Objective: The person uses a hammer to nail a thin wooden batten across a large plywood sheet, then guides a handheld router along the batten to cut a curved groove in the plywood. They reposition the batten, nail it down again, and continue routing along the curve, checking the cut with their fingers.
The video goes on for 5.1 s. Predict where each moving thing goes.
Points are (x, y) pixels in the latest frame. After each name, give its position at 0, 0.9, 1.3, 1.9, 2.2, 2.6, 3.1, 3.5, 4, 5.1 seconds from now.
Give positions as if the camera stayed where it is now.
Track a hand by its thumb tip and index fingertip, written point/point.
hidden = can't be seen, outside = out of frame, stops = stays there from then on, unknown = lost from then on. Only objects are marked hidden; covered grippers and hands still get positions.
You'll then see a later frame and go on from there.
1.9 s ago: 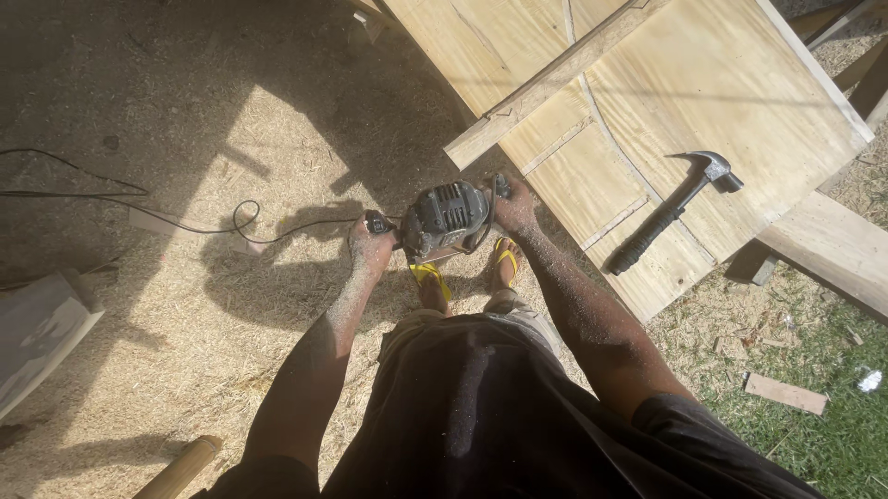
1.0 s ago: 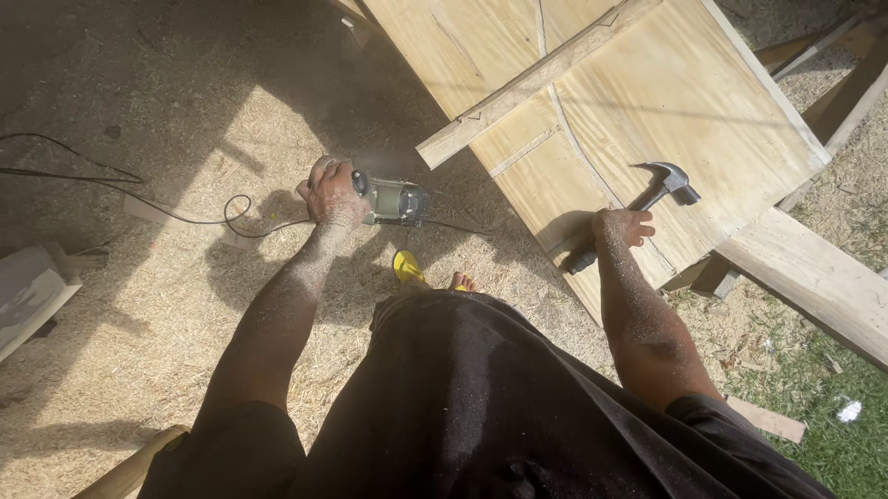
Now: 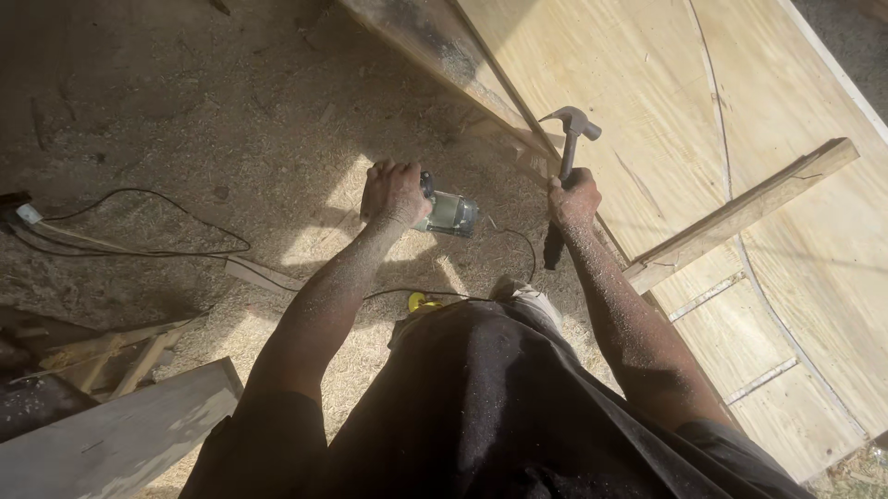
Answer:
green corded handheld router: (447, 213) (420, 36) outside outside outside stops
claw hammer with black grip: (565, 180) (519, 35) (506, 42) (533, 105) (571, 135) (609, 310) (618, 351) (663, 319) (684, 340) (472, 156)
thin wooden batten: (738, 215) (738, 215) (738, 215) (738, 215) (738, 215) (738, 215) (734, 215) (709, 222) (697, 221) (438, 111)
left hand: (421, 205)/(412, 172) outside outside outside (539, 69)/(551, 67) (597, 264)/(577, 252) (631, 323)/(612, 291) (601, 299)/(592, 272) (618, 301)/(614, 295) (402, 224)/(415, 230)
right hand: (553, 181)/(568, 180) (513, 62)/(524, 71) (503, 64)/(516, 77) (528, 120)/(546, 133) (563, 148)/(583, 155) (602, 305)/(619, 319) (597, 342)/(620, 350) (632, 326)/(637, 326) (654, 331)/(666, 326) (481, 145)/(482, 160)

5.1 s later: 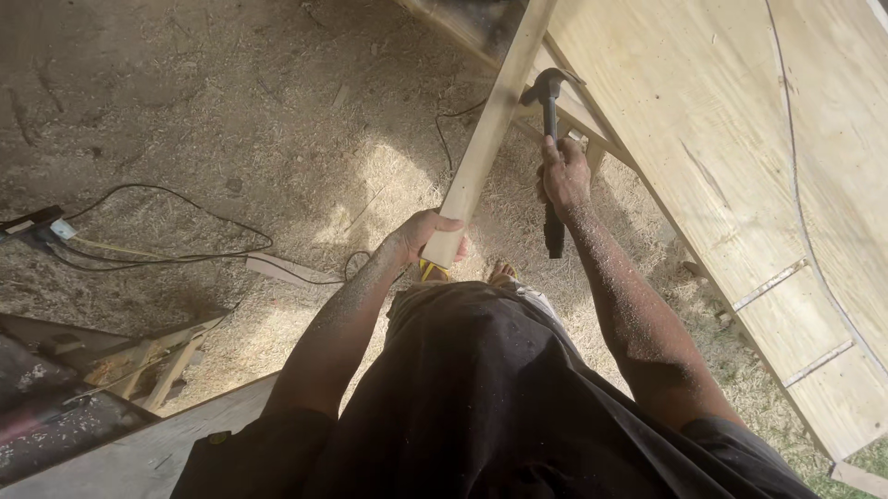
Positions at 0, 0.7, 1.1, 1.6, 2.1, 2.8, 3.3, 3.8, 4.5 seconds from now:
claw hammer with black grip: (552, 155) (598, 119) (639, 77) (606, 108) (572, 161) (656, 176) (624, 182) (646, 222) (713, 267)
thin wooden batten: (502, 104) (509, 167) (523, 141) (510, 150) (531, 95) (569, 83) (568, 93) (667, 112) (746, 129)
left hand: (462, 223)/(470, 227) (462, 259)/(453, 239) (460, 254)/(444, 232) (458, 253)/(443, 233) (501, 198)/(466, 168) (534, 182)/(512, 154) (519, 190)/(508, 144) (557, 185)/(562, 158) (631, 211)/(635, 170)
right hand: (548, 139)/(544, 154) (597, 98)/(595, 117) (648, 54)/(631, 69) (605, 86)/(605, 109) (573, 163)/(565, 177) (645, 179)/(633, 158) (626, 181)/(612, 197) (650, 214)/(641, 224) (724, 251)/(704, 265)

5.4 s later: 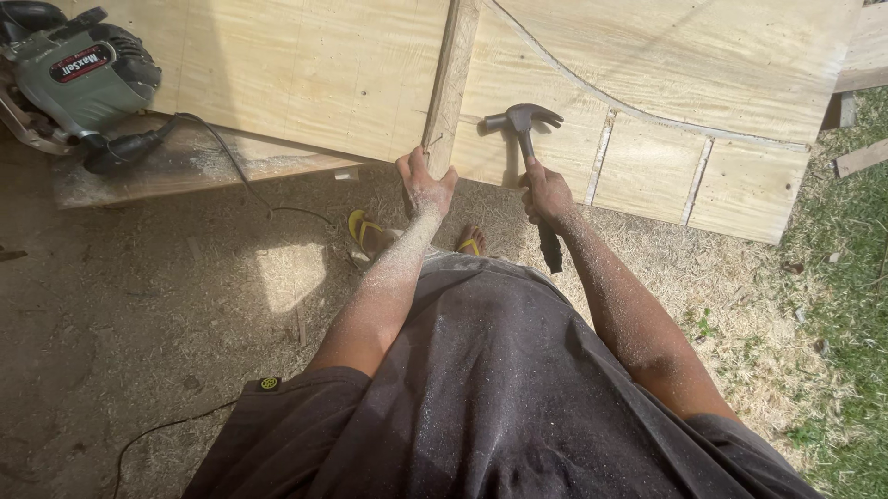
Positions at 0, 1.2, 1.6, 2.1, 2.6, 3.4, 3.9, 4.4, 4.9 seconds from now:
claw hammer with black grip: (534, 180) (536, 182) (538, 181) (509, 173) (531, 181) (540, 164) (533, 165) (531, 130) (524, 120)
thin wooden batten: (457, 49) (457, 54) (458, 55) (460, 47) (460, 40) (461, 40) (463, 32) (462, 46) (463, 46)
left hand: (452, 172)/(417, 145) (453, 174)/(419, 147) (454, 170)/(419, 142) (454, 175)/(420, 148) (456, 174)/(422, 147) (460, 155)/(416, 117) (456, 76)/(432, 40) (471, 92)/(438, 47) (471, 93)/(438, 48)
right hand: (534, 156)/(521, 188) (529, 163)/(523, 188) (531, 161)/(526, 186) (502, 172)/(512, 178) (514, 188)/(510, 166) (536, 155)/(546, 170) (530, 151)/(538, 168) (543, 100)/(520, 128) (534, 91)/(513, 120)

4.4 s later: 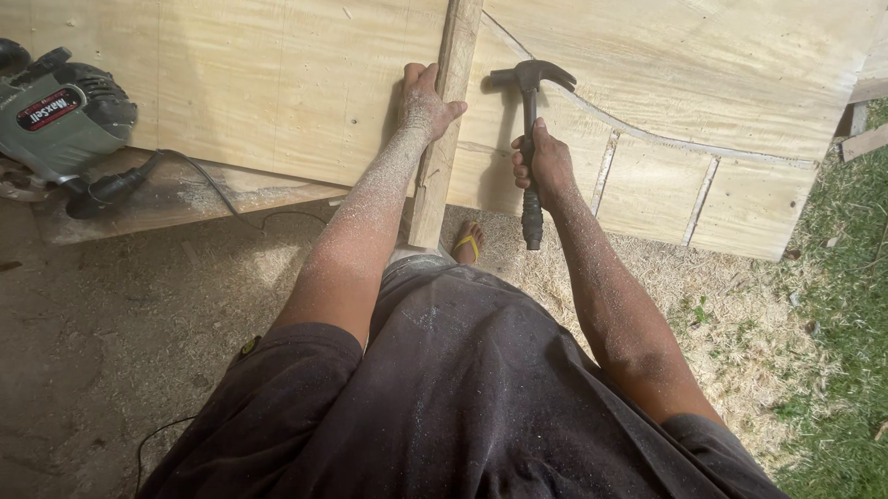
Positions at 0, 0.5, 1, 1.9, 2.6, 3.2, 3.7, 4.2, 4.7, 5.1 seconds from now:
claw hammer with black grip: (530, 150) (523, 139) (519, 139) (519, 140) (528, 122) outside outside (473, 78) (308, 76) (248, 70)
thin wooden batten: (457, 67) (457, 66) (455, 65) (456, 65) (458, 62) (462, 46) (463, 33) (460, 47) stops
left hand: (467, 106)/(430, 58) (467, 107)/(430, 58) (463, 103)/(431, 57) (458, 102)/(435, 56) (457, 105)/(437, 57) (452, 96)/(456, 47) (448, 106)/(456, 56) (438, 108)/(419, 64) (282, 135)/(252, 123) (161, 161)/(144, 165)
right hand: (542, 119)/(518, 147) (533, 109)/(511, 139) (529, 110)/(507, 139) (528, 109)/(507, 139) (531, 95)/(519, 128) outside (505, 7)/(514, 32) (470, 89)/(481, 76) (332, 91)/(335, 74) (175, 75)/(171, 45)

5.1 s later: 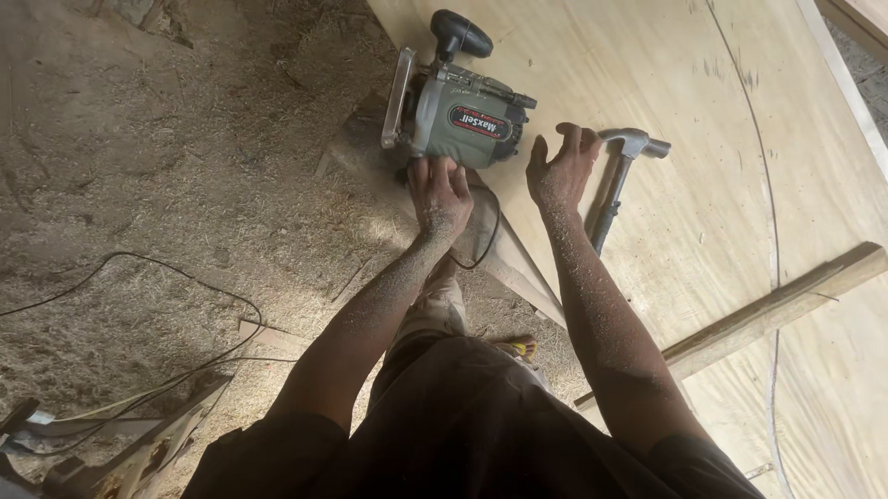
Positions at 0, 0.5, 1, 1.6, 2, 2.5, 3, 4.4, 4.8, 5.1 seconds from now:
green corded handheld router: (465, 119) (468, 119) (471, 130) (447, 259) (484, 467) outside (749, 465) (799, 371) (800, 360) (801, 361)
left hand: (461, 174)/(452, 170) (447, 56)/(433, 49) (485, 92)/(460, 63) (392, 248)/(398, 258) (524, 374)/(542, 374) (616, 406)/(612, 398) (677, 418)/(669, 396) (701, 356)/(692, 340) stops
right hand: (540, 142)/(563, 127) (460, 175)/(465, 201) (442, 186)/(426, 185) (503, 266)/(507, 280) (480, 497)/(493, 473) outside (789, 432)/(800, 431) (821, 316)/(827, 308) (823, 307)/(831, 302) (822, 306)/(831, 305)

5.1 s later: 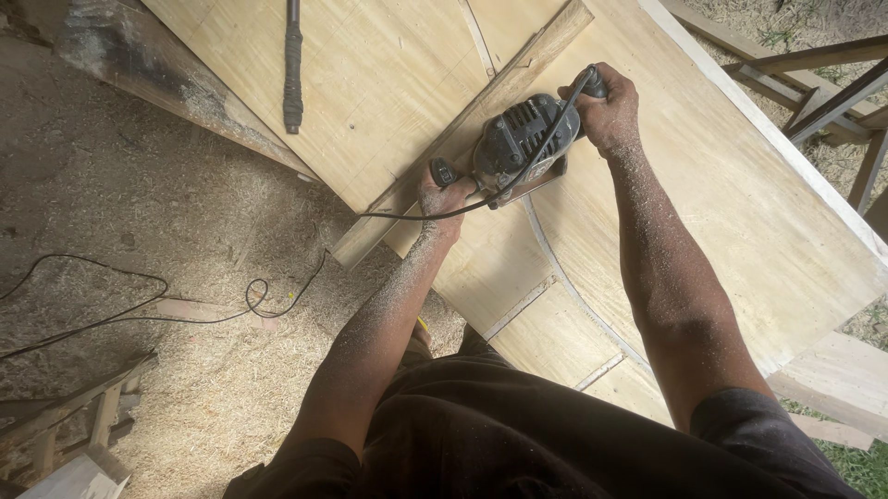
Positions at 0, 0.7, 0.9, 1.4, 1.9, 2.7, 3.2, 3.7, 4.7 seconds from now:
green corded handheld router: (524, 143) (527, 147) (531, 152) (534, 149) (537, 146) (529, 155) (522, 164) (514, 175) (490, 202)
left hand: (474, 181)/(457, 167) (478, 186)/(462, 174) (482, 187)/(465, 176) (481, 186)/(464, 175) (486, 180)/(469, 173) (478, 191)/(460, 177) (471, 191)/(456, 179) (466, 204)/(449, 189) (445, 222)/(420, 194)
right hand: (565, 93)/(574, 90) (571, 93)/(582, 95) (575, 98)/(587, 97) (576, 98)/(589, 100) (581, 93)/(592, 90) (579, 104)/(585, 101) (569, 111)/(579, 115) (556, 123)/(570, 126) (527, 155)/(537, 156)

